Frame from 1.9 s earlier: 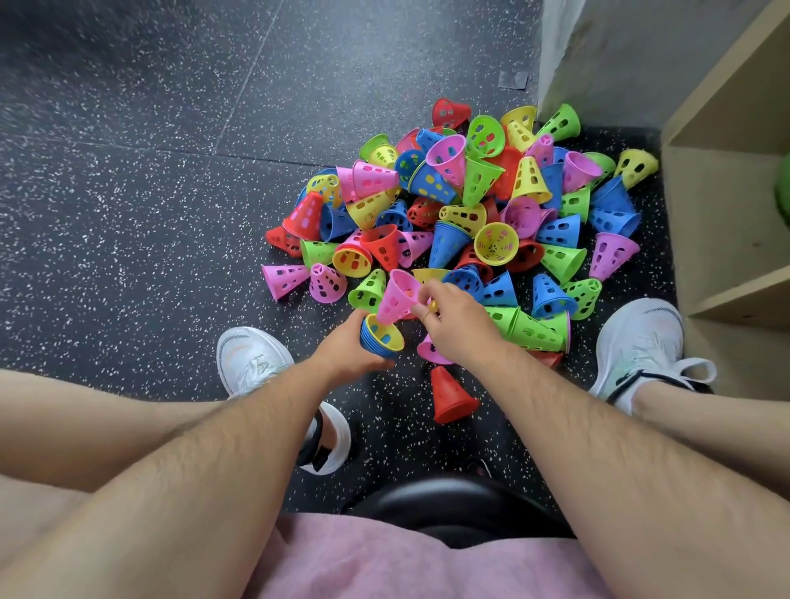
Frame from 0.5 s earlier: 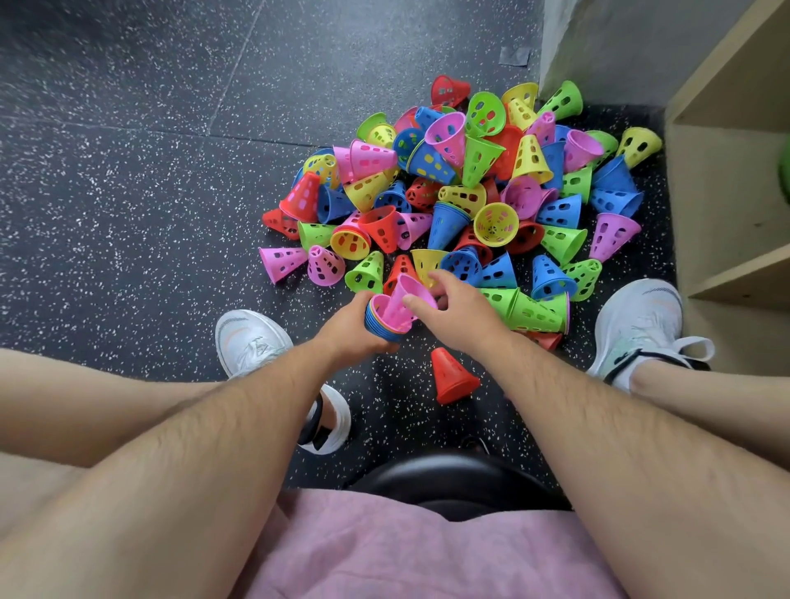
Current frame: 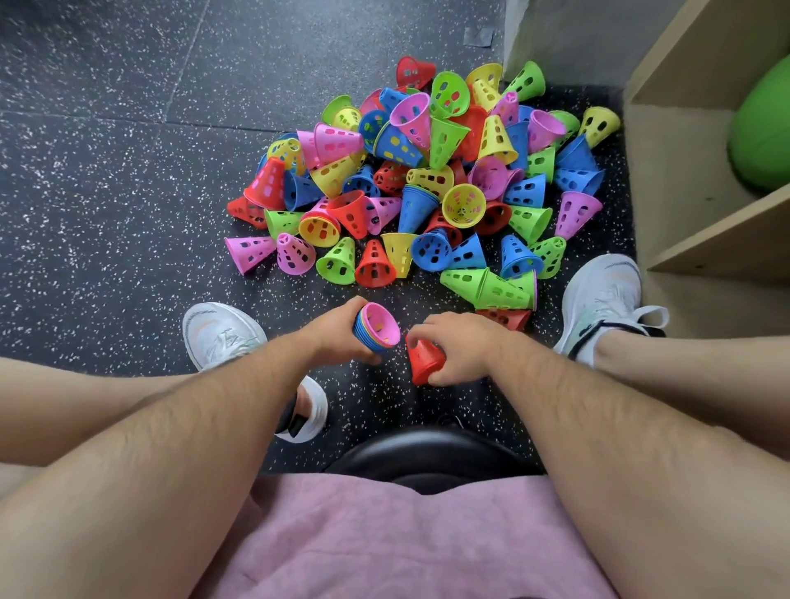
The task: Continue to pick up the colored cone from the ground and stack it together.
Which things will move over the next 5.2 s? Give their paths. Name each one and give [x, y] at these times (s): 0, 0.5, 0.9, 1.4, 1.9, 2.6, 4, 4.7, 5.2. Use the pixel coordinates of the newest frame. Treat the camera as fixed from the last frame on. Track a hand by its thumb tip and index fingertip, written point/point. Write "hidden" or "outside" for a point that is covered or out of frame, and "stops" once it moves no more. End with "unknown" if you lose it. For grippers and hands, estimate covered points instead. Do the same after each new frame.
stack of nested colored cones: [375, 330] [367, 321] [377, 303] [440, 298] [453, 297] [447, 292] [407, 288] [422, 278] [429, 289]
pink cone: [380, 325] [371, 316] [375, 298] hidden hidden hidden hidden hidden hidden
red cone: [425, 359] [410, 301] [393, 285] [444, 293] [456, 292] [446, 286] hidden hidden hidden
green cone: [499, 293] [499, 293] [499, 293] [493, 289] [488, 286] [476, 262] [414, 280] hidden hidden
pink cone: hidden [484, 361] [484, 361] [484, 361] [484, 361] [484, 361] [445, 311] [424, 269] [429, 286]
red cone: [507, 319] [507, 319] [507, 319] [507, 319] [507, 319] [507, 319] hidden hidden [480, 309]
left hand: [378, 362]/[374, 317] [371, 353]/[363, 310] [387, 333]/[376, 289] [448, 329]/[432, 286] [461, 326]/[447, 287] [456, 323]/[442, 282] [408, 318]/[398, 279] [423, 310]/[413, 271] [441, 318]/[420, 279]
right hand: [432, 379]/[413, 346] [427, 283]/[419, 277] [413, 270]/[405, 264] [476, 299]/[470, 262] [493, 302]/[496, 252] [462, 256]/[491, 240] [473, 288]/[481, 307] [452, 276]/[442, 276] [499, 312]/[472, 313]

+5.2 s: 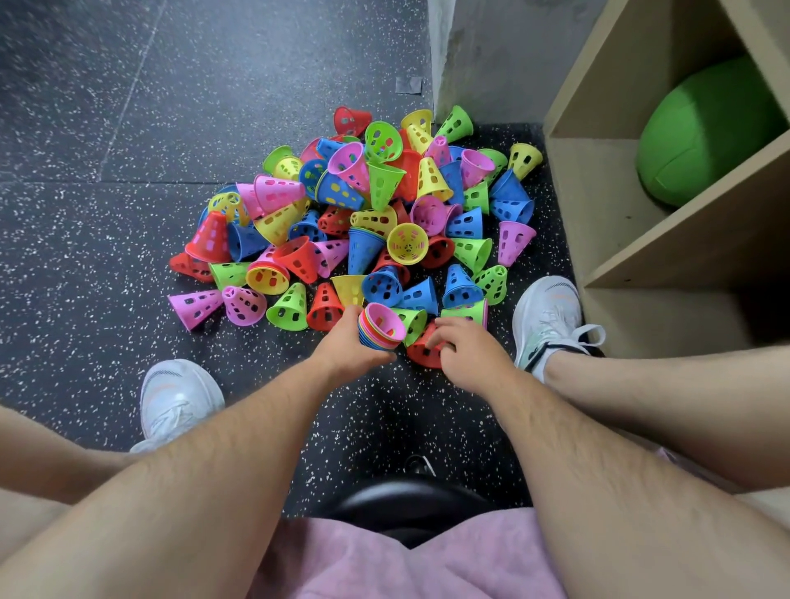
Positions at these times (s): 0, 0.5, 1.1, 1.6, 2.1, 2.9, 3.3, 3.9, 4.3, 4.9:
stack of nested colored cones: [380, 329] [383, 331] [382, 330] [379, 331] [374, 335] [376, 333] [392, 327] [414, 327] [394, 325] [371, 323]
red cone: [426, 348] [428, 344] [403, 305] [384, 326] [377, 330] [375, 328] hidden hidden hidden hidden
green cone: [412, 325] [412, 325] [412, 325] [412, 325] [408, 335] [389, 312] [400, 317] [424, 313] [400, 313] hidden
green cone with pink cone nested inside: [469, 315] [469, 315] [469, 315] [469, 315] [469, 315] [469, 315] [469, 315] [468, 309] [460, 286] [371, 311]
left hand: [394, 356]/[371, 319] [397, 359]/[376, 320] [400, 358]/[377, 317] [396, 360]/[372, 323] [389, 364]/[367, 323] [393, 360]/[367, 322] [406, 357]/[383, 320] [428, 356]/[406, 320] [408, 354]/[385, 320] [391, 352]/[364, 314]
right hand: [449, 345]/[424, 348] [438, 343]/[435, 325] [396, 300]/[409, 291] [419, 307]/[425, 307] [400, 321]/[416, 341] [408, 309]/[406, 309] [421, 308]/[415, 308] [483, 310]/[483, 317] [478, 294]/[475, 293] [395, 321]/[389, 314]

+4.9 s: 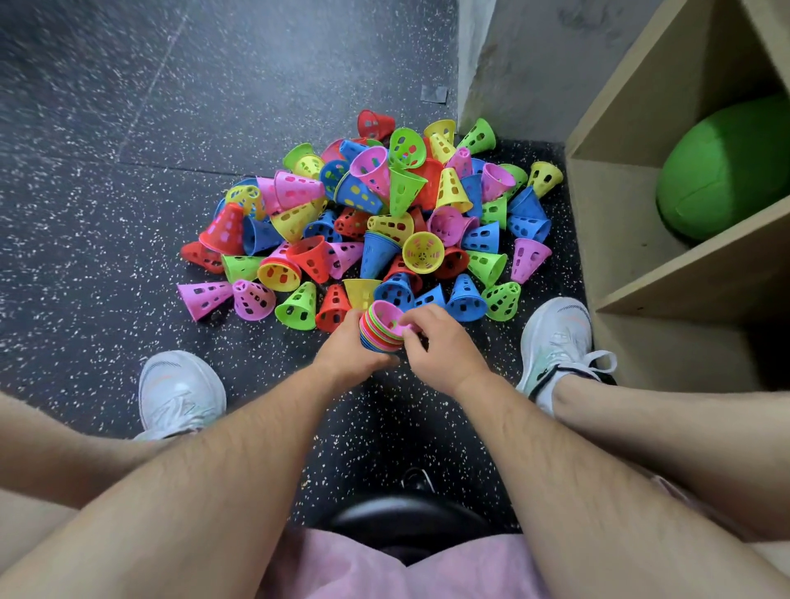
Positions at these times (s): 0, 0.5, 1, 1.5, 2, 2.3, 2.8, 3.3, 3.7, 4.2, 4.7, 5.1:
stack of nested colored cones: [381, 330] [392, 334] [391, 334] [384, 331] [371, 326] [356, 327] [345, 324] [324, 325] [312, 328] [307, 326] [301, 327] [285, 327]
blue cone: [431, 298] [431, 298] [430, 305] [402, 306] [375, 315] [360, 315] [345, 313] hidden hidden hidden hidden hidden
blue cone: [395, 291] [395, 291] [395, 291] [395, 291] [395, 291] [390, 299] [385, 278] [325, 310] [313, 317] [307, 316] [297, 318] hidden
yellow cone: [360, 293] [360, 293] [360, 293] [360, 293] [360, 293] [360, 293] [360, 293] [360, 293] [360, 293] [353, 285] [305, 300] [290, 317]
left hand: [399, 361]/[375, 320] [406, 364]/[382, 328] [405, 365]/[380, 328] [403, 362]/[375, 328] [389, 357]/[359, 326] [374, 357]/[345, 326] [363, 356]/[334, 322] [349, 350]/[320, 328] [326, 358]/[303, 335] [326, 354]/[294, 329] [326, 349]/[303, 323] [307, 355]/[275, 329]
right hand: [407, 330]/[401, 322] [443, 308]/[453, 301] [448, 307]/[446, 311] [422, 305]/[416, 298] [415, 317]/[404, 309] [403, 319]/[404, 302] [364, 286]/[397, 272] [308, 312]/[331, 290] [358, 284]/[367, 267] [355, 285]/[360, 288] [316, 301]/[318, 302] [311, 311]/[308, 313]

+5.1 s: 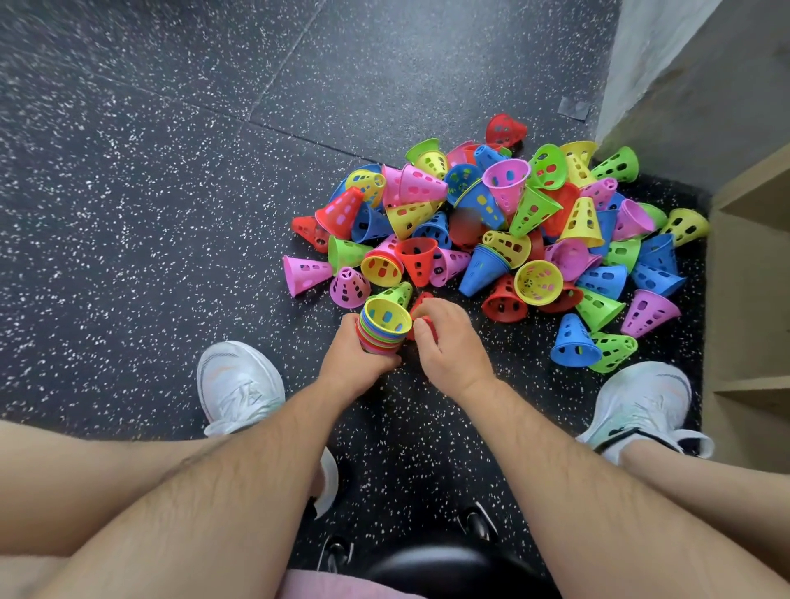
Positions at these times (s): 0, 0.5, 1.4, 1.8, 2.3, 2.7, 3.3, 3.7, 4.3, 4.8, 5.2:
stack of nested colored cones: [383, 327] [375, 327] [367, 321] [358, 320] [351, 314] [342, 310] [320, 310] [320, 309] [315, 309] [326, 311] [318, 261]
red cone: [422, 309] [433, 309] [370, 307] [360, 309] [352, 302] [344, 301] hidden hidden hidden hidden hidden
green cone: [397, 294] [397, 294] [397, 294] [395, 310] [409, 282] [367, 265] [322, 300] [320, 298] [315, 299] [328, 300] hidden
pink cone: [349, 288] [349, 288] [349, 288] [349, 288] [349, 288] [349, 288] [349, 288] [350, 287] [355, 318] [355, 263] [321, 251]
left hand: [399, 362]/[372, 327] [394, 360]/[366, 326] [389, 345]/[363, 312] [382, 345]/[352, 309] [380, 338]/[346, 308] [367, 332]/[334, 300] [352, 328]/[313, 304] [351, 328]/[311, 305] [349, 326]/[309, 307] [355, 334]/[318, 304] [338, 296]/[312, 260]
right hand: [420, 321]/[414, 321] [423, 311]/[437, 305] [352, 311]/[363, 294] [404, 321]/[385, 306] [386, 291]/[420, 273] [351, 257]/[374, 244] [356, 281]/[343, 258] [349, 297]/[363, 303] [356, 324]/[352, 305] [372, 279]/[364, 269] [335, 270]/[333, 243]

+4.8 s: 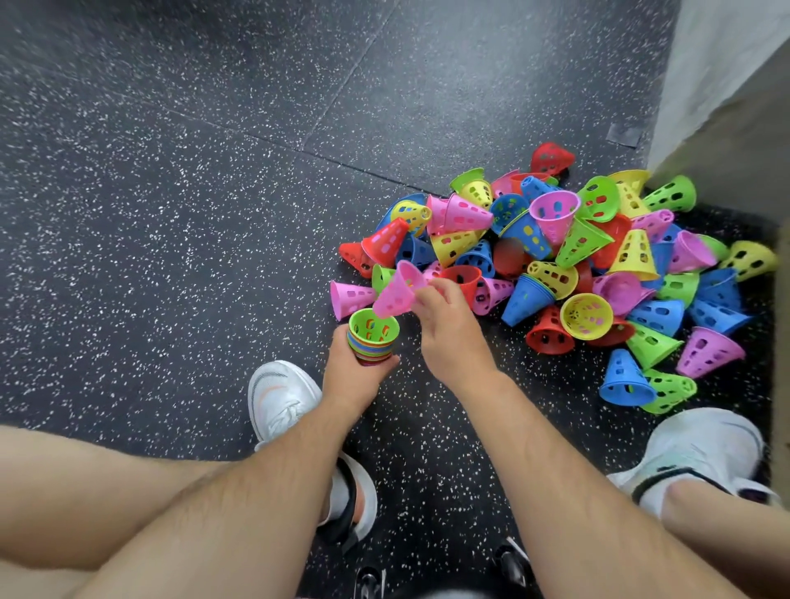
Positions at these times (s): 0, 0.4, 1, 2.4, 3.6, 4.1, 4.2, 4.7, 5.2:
stack of nested colored cones: [372, 337] [367, 290] [295, 210] [308, 285] [340, 284] stops
pink cone: [400, 290] [372, 277] [302, 194] [310, 275] hidden hidden hidden hidden hidden
pink cone: [351, 299] [351, 299] [351, 299] [371, 241] [342, 276] [335, 275] [336, 275] [332, 272] hidden
red cone with pink cone nested inside: [385, 243] [385, 243] [385, 243] [385, 243] [371, 254] [374, 250] [383, 234] [354, 255] [335, 263]
left hand: [398, 361]/[364, 330] [385, 325]/[361, 289] [308, 257]/[304, 203] [329, 313]/[307, 277] [360, 309]/[338, 271] [360, 303]/[332, 269] [360, 306]/[332, 270] [361, 305]/[333, 265] [357, 303]/[334, 273]
right hand: [419, 310]/[412, 299] [386, 303]/[385, 275] [324, 233]/[337, 182] [349, 253]/[379, 238] [364, 261]/[365, 221] [368, 257]/[375, 230] [362, 240]/[367, 205] [353, 218]/[362, 228] [329, 266]/[343, 265]

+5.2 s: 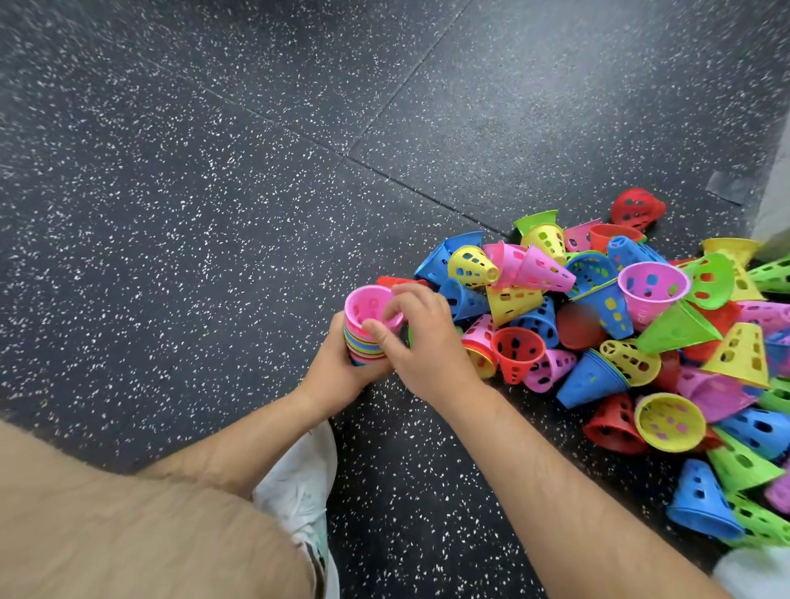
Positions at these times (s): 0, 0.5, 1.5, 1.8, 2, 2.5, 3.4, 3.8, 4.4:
stack of nested colored cones: [369, 331] [364, 333] [383, 335] [387, 331] [383, 334] [378, 334] [393, 336] [393, 341] [430, 355]
red cone with pink cone nested inside: [373, 309] [365, 319] [384, 323] hidden hidden hidden hidden hidden hidden
red cone: [397, 283] [388, 289] [396, 307] [395, 317] [388, 320] [381, 319] hidden hidden hidden
green cone: [424, 343] [424, 343] [424, 343] [424, 343] [427, 343] [440, 304] [402, 324] [402, 330] [441, 345]
nested yellow, red and pink cones: [479, 351] [479, 351] [479, 351] [479, 351] [479, 351] [479, 351] [479, 351] [473, 353] [520, 327]
left hand: [392, 361]/[370, 318] [388, 367]/[364, 315] [402, 369]/[382, 319] [402, 373]/[383, 323] [396, 375]/[379, 324] [393, 375]/[375, 323] [405, 379]/[389, 324] [402, 384]/[388, 329] [436, 400]/[423, 346]
right hand: [369, 325]/[384, 323] [403, 284]/[396, 292] [416, 317]/[407, 305] [442, 328]/[431, 306] [438, 345]/[425, 326] [419, 325]/[457, 295] [454, 349]/[457, 333] [471, 363]/[479, 344] [485, 328]/[533, 296]

